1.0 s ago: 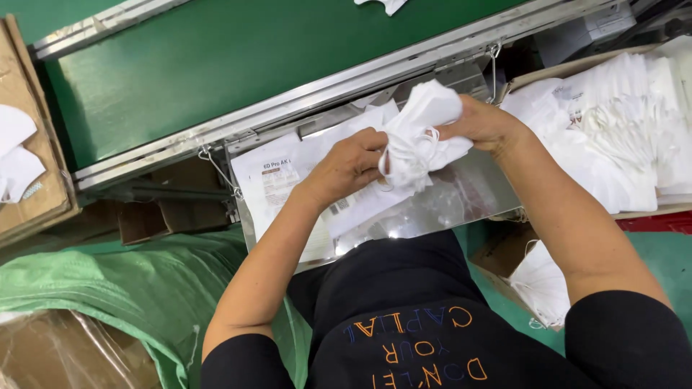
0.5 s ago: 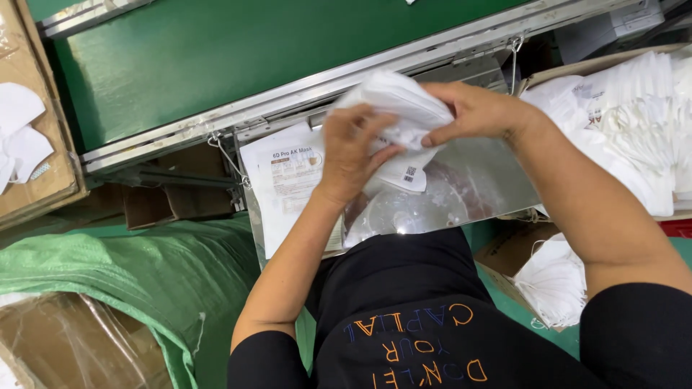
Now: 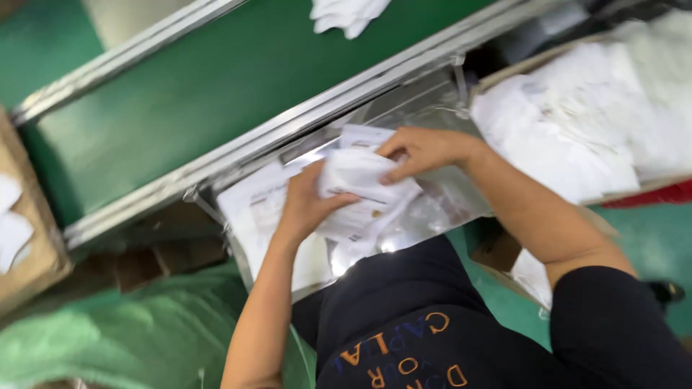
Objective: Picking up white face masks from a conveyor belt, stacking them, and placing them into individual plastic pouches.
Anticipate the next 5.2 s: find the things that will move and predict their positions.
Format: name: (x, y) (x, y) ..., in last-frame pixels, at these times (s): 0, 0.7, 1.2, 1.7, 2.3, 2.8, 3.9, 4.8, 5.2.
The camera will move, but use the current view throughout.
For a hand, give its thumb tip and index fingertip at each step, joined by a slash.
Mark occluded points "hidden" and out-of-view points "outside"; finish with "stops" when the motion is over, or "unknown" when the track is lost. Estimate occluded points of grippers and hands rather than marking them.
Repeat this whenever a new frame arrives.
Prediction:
printed plastic mask pouch: (365, 205) (392, 192) (392, 182) (372, 169) (379, 199) stops
small bunch of white masks: hidden hidden hidden hidden (403, 162) (398, 149) (381, 158) (323, 224) (386, 162)
left hand: (361, 196)/(340, 165) (364, 165)/(358, 161) (372, 153)/(369, 153) (379, 120)/(359, 105) (389, 152)/(393, 145) (369, 143)/(377, 134) (345, 151)/(344, 140) (332, 198)/(332, 193) (381, 152)/(371, 115)
right hand: (383, 189)/(377, 176) (394, 176)/(384, 172) (397, 172)/(401, 167) (616, 121)/(642, 112) (427, 193)/(419, 167) (400, 175)/(406, 115) (399, 157)/(396, 152) (421, 146)/(423, 145) (426, 164)/(413, 154)

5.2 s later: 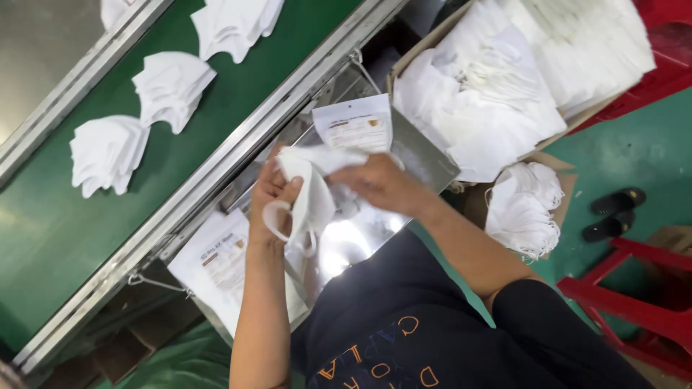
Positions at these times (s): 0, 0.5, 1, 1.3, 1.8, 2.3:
small bunch of white masks: (308, 192) (330, 178) (327, 196) (315, 191) hidden hidden
white folded mask: hidden (496, 50) (507, 33) (338, 170) hidden hidden
fanned stack of white masks: (108, 153) (108, 153) (108, 153) (108, 153) (96, 214) (125, 196)
fanned stack of white masks: (236, 22) (236, 22) (236, 22) (236, 22) (193, 88) (108, 127)
left hand: (300, 184)/(280, 153) (316, 171)/(318, 161) (301, 191)/(303, 182) (295, 182)/(279, 162) (64, 212)/(38, 217) (98, 202)/(94, 212)
right hand: (346, 182)/(331, 177) (501, 53)/(497, 48) (519, 29)/(532, 18) (327, 143)/(323, 129) (197, 111)/(190, 81) (118, 160)/(119, 129)

